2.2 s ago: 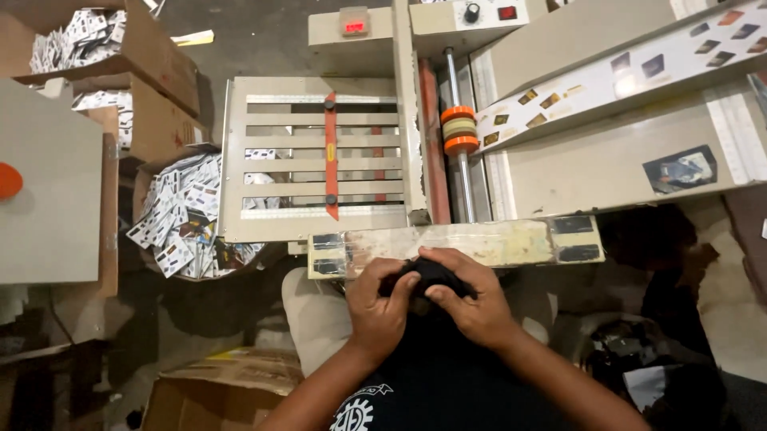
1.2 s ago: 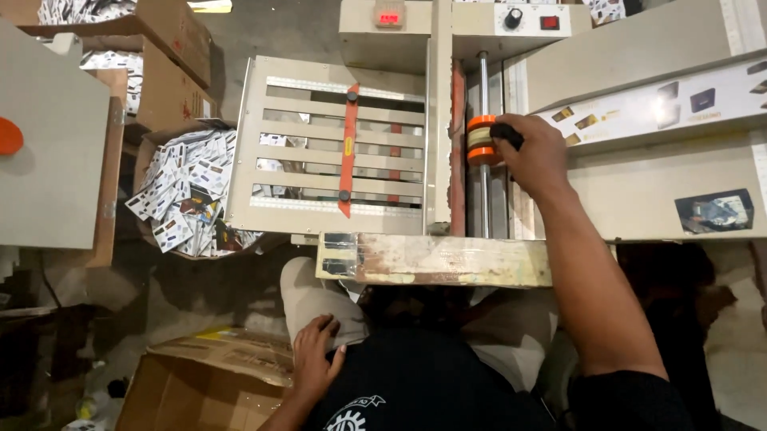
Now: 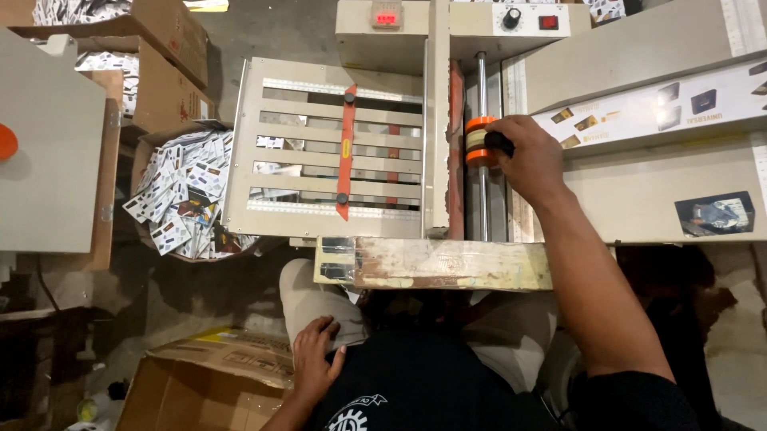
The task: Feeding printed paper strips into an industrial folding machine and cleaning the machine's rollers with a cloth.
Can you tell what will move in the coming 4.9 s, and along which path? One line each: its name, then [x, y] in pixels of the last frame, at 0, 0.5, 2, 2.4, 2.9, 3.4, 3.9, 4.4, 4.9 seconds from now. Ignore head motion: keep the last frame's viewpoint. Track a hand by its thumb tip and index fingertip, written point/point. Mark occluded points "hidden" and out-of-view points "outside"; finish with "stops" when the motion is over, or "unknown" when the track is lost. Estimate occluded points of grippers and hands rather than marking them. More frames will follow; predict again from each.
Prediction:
black cloth: [499, 142] [496, 144] [521, 214] [478, 255] [456, 290] [491, 251] [484, 5] [439, 7] [431, 4]
left hand: [343, 349]/[336, 325] [344, 348]/[337, 325] [373, 307]/[366, 288] [438, 263]/[448, 248] [450, 303]/[430, 272] [438, 300]/[434, 272] [398, 257]/[389, 235] [395, 247]/[389, 230] [398, 248]/[393, 230]
right hand: [504, 155]/[491, 130] [500, 157]/[490, 135] [519, 218]/[508, 174] [482, 252]/[487, 220] [466, 291]/[475, 252] [498, 258]/[499, 220] [486, 7]/outside [440, 11]/[434, 3] [437, 17]/[421, 10]

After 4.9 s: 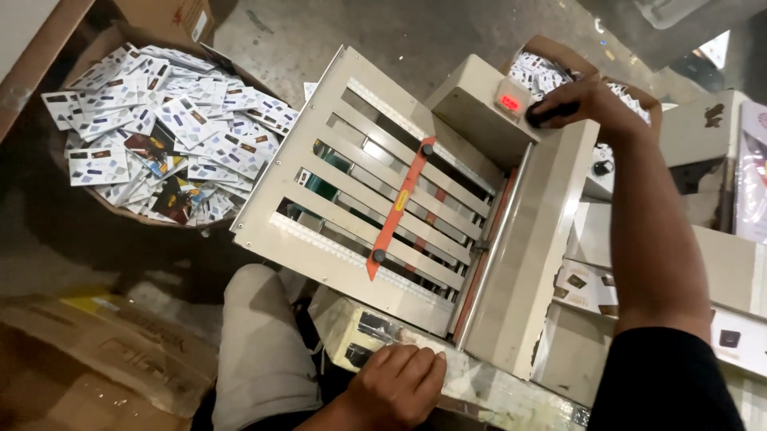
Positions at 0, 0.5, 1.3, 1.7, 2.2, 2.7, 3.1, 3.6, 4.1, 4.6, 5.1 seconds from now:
black cloth: [549, 113] [591, 142] [611, 287] [572, 277] [569, 281] stops
left hand: [437, 375]/[441, 354] [441, 374]/[443, 349] outside [289, 423]/[293, 409] [290, 416]/[293, 405] stops
right hand: [547, 127]/[536, 110] [587, 157]/[585, 145] [601, 296]/[610, 270] [568, 287]/[572, 269] [566, 288]/[568, 272] stops

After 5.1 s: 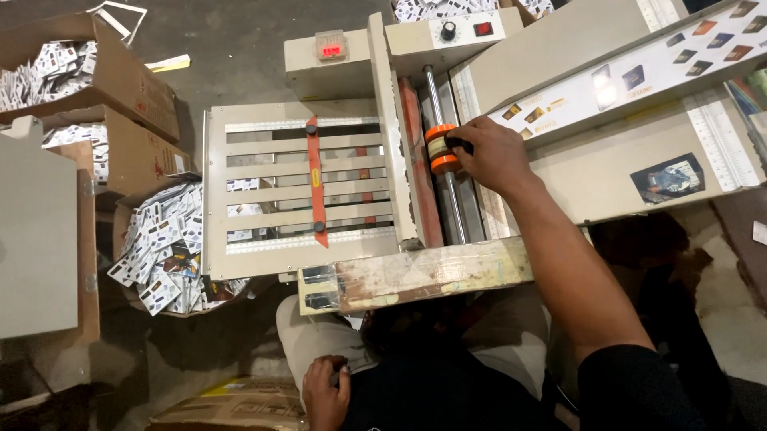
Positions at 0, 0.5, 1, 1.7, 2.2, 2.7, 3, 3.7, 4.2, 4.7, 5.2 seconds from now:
black cloth: [458, 144] [461, 136] [471, 117] [457, 139] [459, 144] [461, 126] [473, 121] [459, 145] [464, 140] [472, 124] [465, 130]
right hand: [460, 151]/[454, 136] [460, 144]/[454, 128] [472, 124]/[468, 106] [460, 146]/[453, 131] [461, 152]/[454, 137] [466, 133]/[458, 118] [473, 134]/[469, 117] [462, 151]/[457, 137] [465, 142]/[459, 128] [473, 131]/[469, 114] [465, 138]/[459, 121]

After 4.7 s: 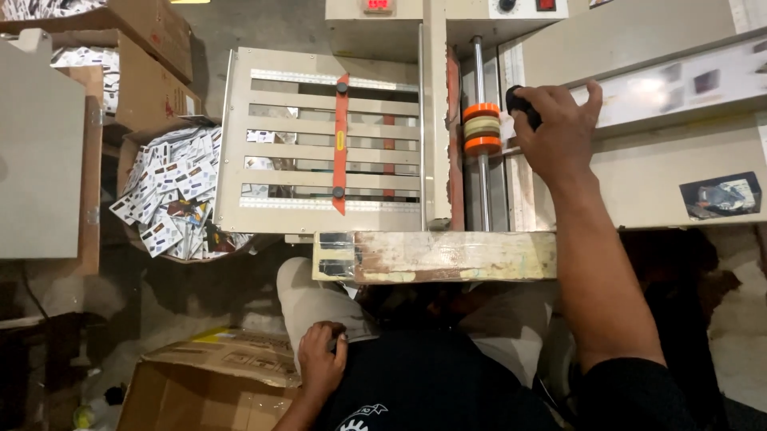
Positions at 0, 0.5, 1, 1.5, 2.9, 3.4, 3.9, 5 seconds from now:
black cloth: [521, 104] [513, 109] [497, 125] [499, 126] [510, 108] [504, 105] [495, 127] [511, 108]
right hand: [520, 113]/[520, 93] [511, 118]/[509, 99] [499, 133]/[496, 118] [501, 135]/[497, 118] [511, 118]/[506, 95] [502, 122]/[499, 98] [498, 137]/[494, 117] [507, 120]/[508, 99]

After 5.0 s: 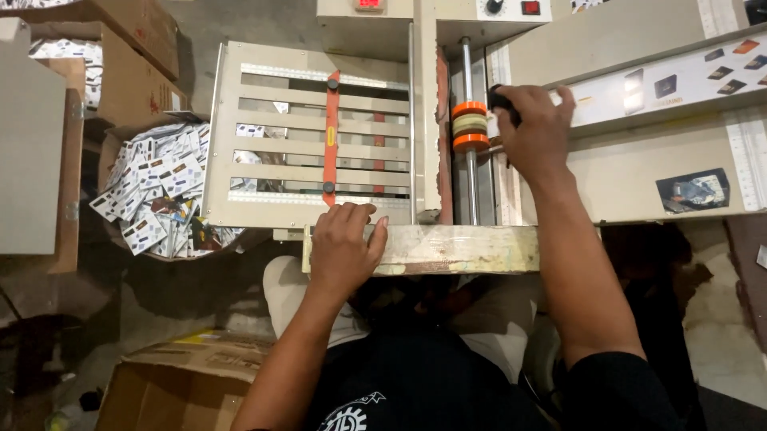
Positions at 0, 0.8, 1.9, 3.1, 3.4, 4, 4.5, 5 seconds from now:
black cloth: [502, 103] [488, 124] [471, 123] [472, 127] [479, 119] [488, 105] [482, 126] [483, 124]
left hand: [384, 221]/[375, 210] [382, 221]/[373, 211] [369, 230]/[363, 219] [354, 227]/[344, 220] [350, 226]/[340, 218] [375, 230]/[367, 221] [382, 229]/[374, 220] [383, 230]/[375, 222]
right hand: [498, 115]/[499, 94] [489, 132]/[483, 115] [480, 133]/[473, 121] [475, 139]/[469, 130] [486, 133]/[482, 118] [489, 117]/[486, 99] [483, 138]/[481, 121] [483, 133]/[482, 118]

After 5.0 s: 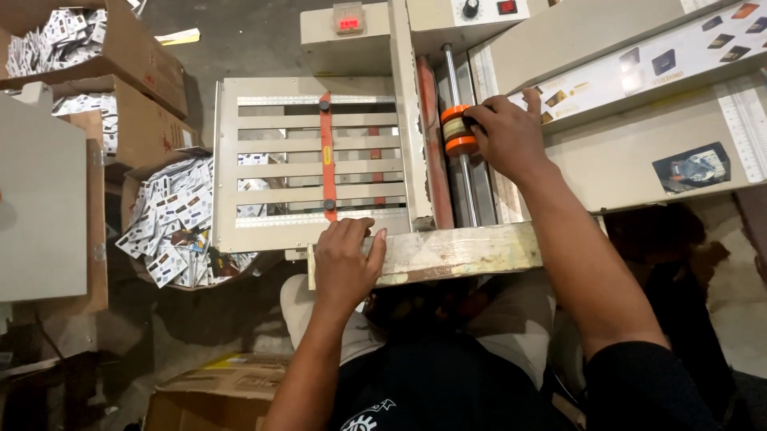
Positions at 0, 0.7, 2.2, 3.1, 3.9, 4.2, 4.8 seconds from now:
black cloth: [472, 121] [501, 181] [506, 188] [475, 268] [478, 118] stops
left hand: [383, 232]/[374, 226] [401, 245]/[397, 228] [443, 269]/[434, 241] [465, 260]/[419, 256] [379, 246]/[366, 241] stops
right hand: [473, 129]/[469, 115] [498, 184]/[480, 153] [495, 186]/[500, 151] [466, 280]/[478, 238] [474, 132]/[473, 110] [473, 131]/[471, 113] [484, 125]/[480, 105]

